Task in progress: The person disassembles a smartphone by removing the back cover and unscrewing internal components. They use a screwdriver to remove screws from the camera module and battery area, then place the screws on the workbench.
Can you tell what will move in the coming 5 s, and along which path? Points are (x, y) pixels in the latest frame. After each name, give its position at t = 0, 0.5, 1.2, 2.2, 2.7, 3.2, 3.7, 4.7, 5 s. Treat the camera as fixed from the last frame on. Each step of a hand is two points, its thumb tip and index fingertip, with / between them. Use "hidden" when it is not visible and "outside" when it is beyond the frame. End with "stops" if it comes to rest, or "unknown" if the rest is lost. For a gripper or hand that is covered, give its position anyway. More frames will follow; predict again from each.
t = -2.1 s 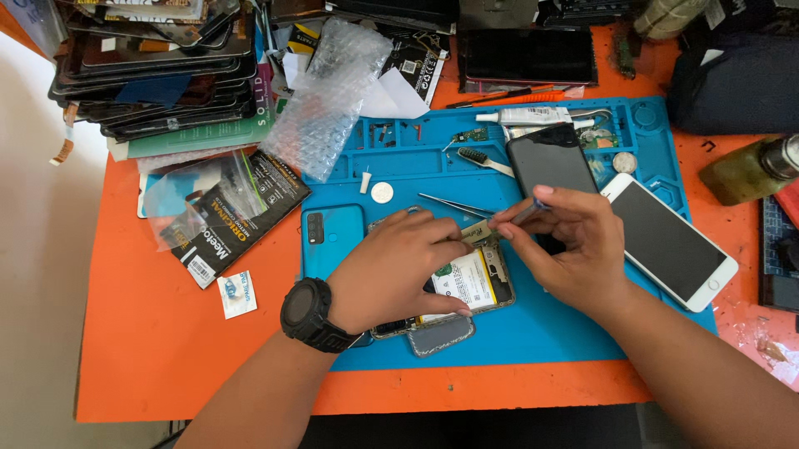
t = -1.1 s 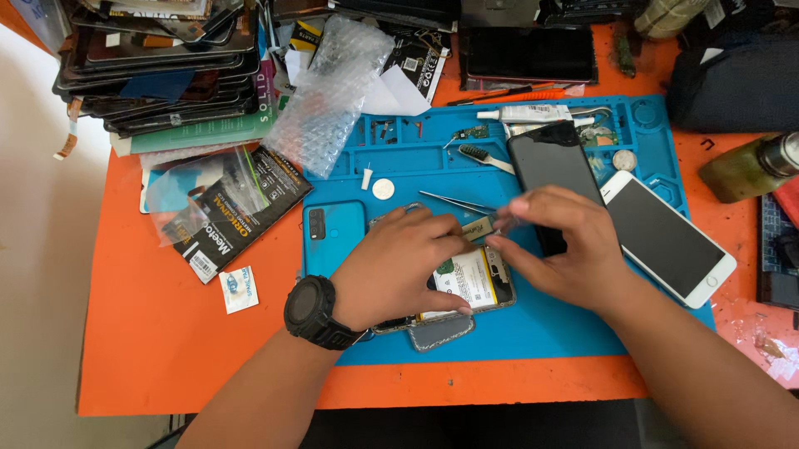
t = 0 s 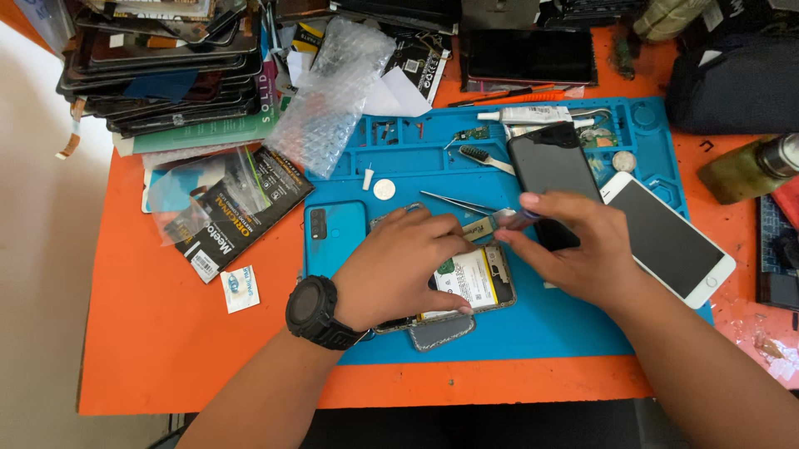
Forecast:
silver precision screwdriver with blue cap: (511, 223) (506, 225) (515, 220) (541, 216) (546, 212) (548, 211) (574, 214) (561, 238) (548, 226)
left hand: (469, 311)/(462, 252) (467, 311)/(463, 252) (469, 311)/(463, 251) (483, 253)/(484, 250) (501, 263)/(499, 244) (503, 259)/(499, 250) (493, 248)/(489, 240) (491, 247)/(484, 239) (495, 295)/(488, 255)
right hand: (506, 234)/(520, 196) (497, 242)/(512, 206) (507, 233)/(532, 188) (523, 229)/(585, 169) (521, 230)/(584, 181) (521, 224)/(591, 181) (547, 214)/(639, 184) (524, 240)/(625, 228) (529, 229)/(587, 202)

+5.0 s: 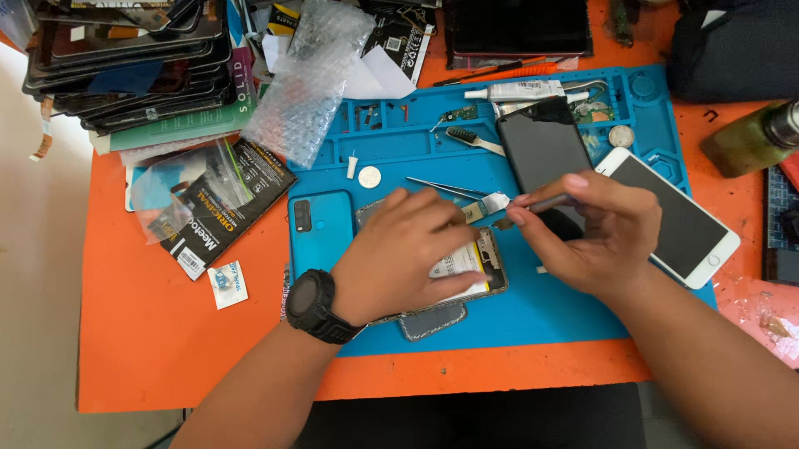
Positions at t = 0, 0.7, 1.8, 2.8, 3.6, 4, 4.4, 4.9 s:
silver precision screwdriver with blue cap: (534, 208) (503, 210) (493, 211) (502, 219) (523, 199) (527, 199) (522, 195) (529, 192)
left hand: (484, 282)/(476, 241) (477, 294)/(471, 253) (473, 302)/(471, 250) (474, 303)/(469, 249) (471, 268)/(466, 238) (479, 239)/(477, 221) (475, 227)/(477, 216) (470, 224)/(477, 217)
right hand: (517, 212)/(573, 182) (495, 227)/(519, 184) (498, 229)/(504, 190) (505, 242)/(512, 200) (509, 211)/(548, 157) (509, 211)/(563, 154) (512, 211)/(566, 146) (519, 208)/(575, 145)

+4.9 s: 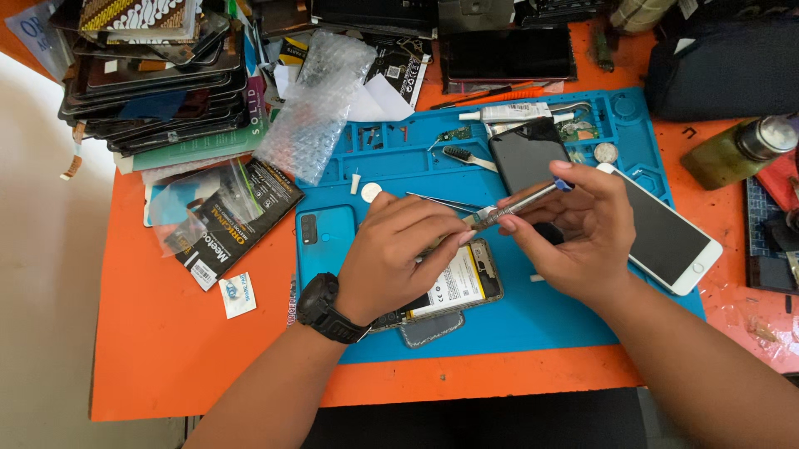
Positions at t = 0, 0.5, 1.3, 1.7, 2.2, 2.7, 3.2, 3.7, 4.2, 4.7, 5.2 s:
silver precision screwdriver with blue cap: (519, 205) (525, 204) (529, 213) (549, 201) (541, 215) (529, 247) (552, 228) (556, 224) (551, 225) (550, 226) (517, 225)
left hand: (465, 234)/(471, 228) (461, 230)/(469, 220) (470, 243)/(472, 232) (457, 232)/(466, 220) (470, 247)/(467, 235) (474, 237)/(471, 233) (466, 248)/(457, 247) (467, 246)/(433, 218) (469, 247)/(437, 217) (469, 246)/(435, 211) (468, 318)/(472, 269)
right hand: (511, 220)/(559, 162) (515, 220)/(571, 160) (521, 226)/(579, 167) (532, 215)/(599, 168) (529, 226)/(596, 183) (507, 252)/(558, 243) (530, 239)/(612, 215) (540, 235)/(623, 205) (537, 237)/(614, 207) (531, 237)/(616, 210) (504, 241)/(536, 199)

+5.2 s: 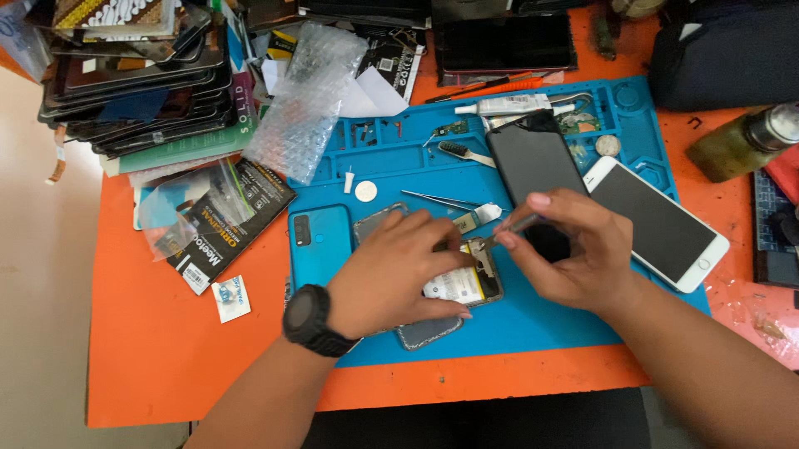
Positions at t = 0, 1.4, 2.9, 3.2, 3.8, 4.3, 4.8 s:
silver precision screwdriver with blue cap: (514, 224) (536, 238) (517, 237) (516, 236) (517, 238) stops
right hand: (502, 240)/(534, 198) (532, 250)/(571, 212) (509, 254)/(527, 213) (507, 254)/(527, 212) (508, 242)/(526, 203) (510, 249)/(522, 210) (506, 257)/(516, 214)

